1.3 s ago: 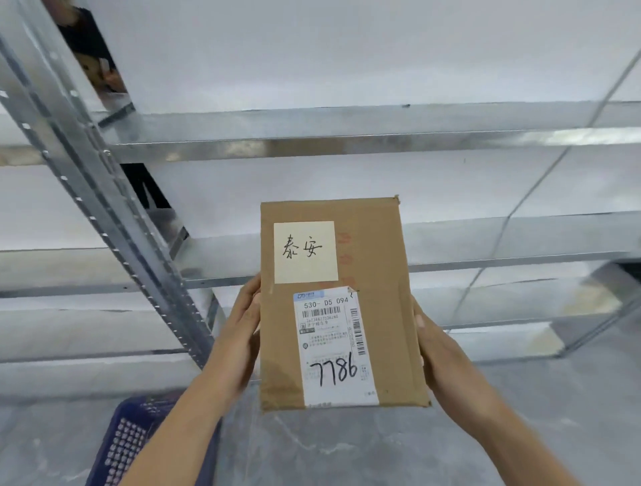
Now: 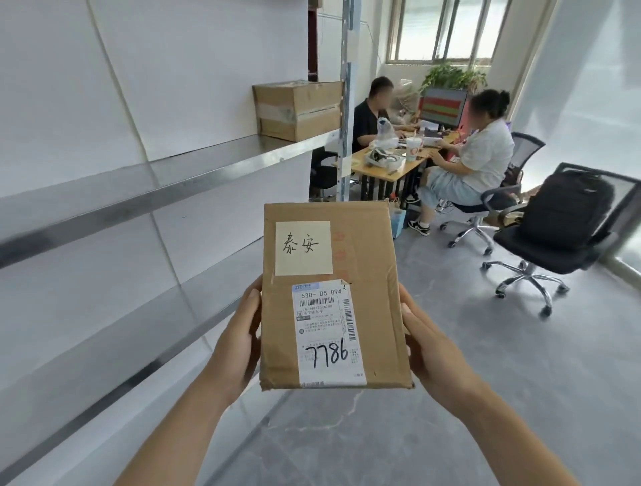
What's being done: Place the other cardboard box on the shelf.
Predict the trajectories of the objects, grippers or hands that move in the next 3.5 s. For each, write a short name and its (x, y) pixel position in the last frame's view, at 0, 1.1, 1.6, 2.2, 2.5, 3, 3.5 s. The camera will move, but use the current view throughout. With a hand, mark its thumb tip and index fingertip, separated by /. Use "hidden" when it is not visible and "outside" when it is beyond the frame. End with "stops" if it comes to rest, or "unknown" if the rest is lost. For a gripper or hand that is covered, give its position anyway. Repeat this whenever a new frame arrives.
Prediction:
small cardboard box with yellow note and shipping label: (334, 295) (368, 212) (356, 216) (323, 212) (312, 206) (307, 205) (303, 202)
left hand: (257, 286)/(284, 275) (329, 216)/(341, 218) (312, 214)/(324, 218) (280, 207)/(293, 214) (271, 204)/(283, 207) (269, 203)/(278, 205) (270, 209)/(279, 205)
right hand: (397, 301)/(380, 276) (407, 198)/(388, 204) (387, 181)/(377, 187) (356, 190)/(347, 202) (344, 188)/(337, 202) (335, 191)/(333, 201) (333, 192)/(333, 199)

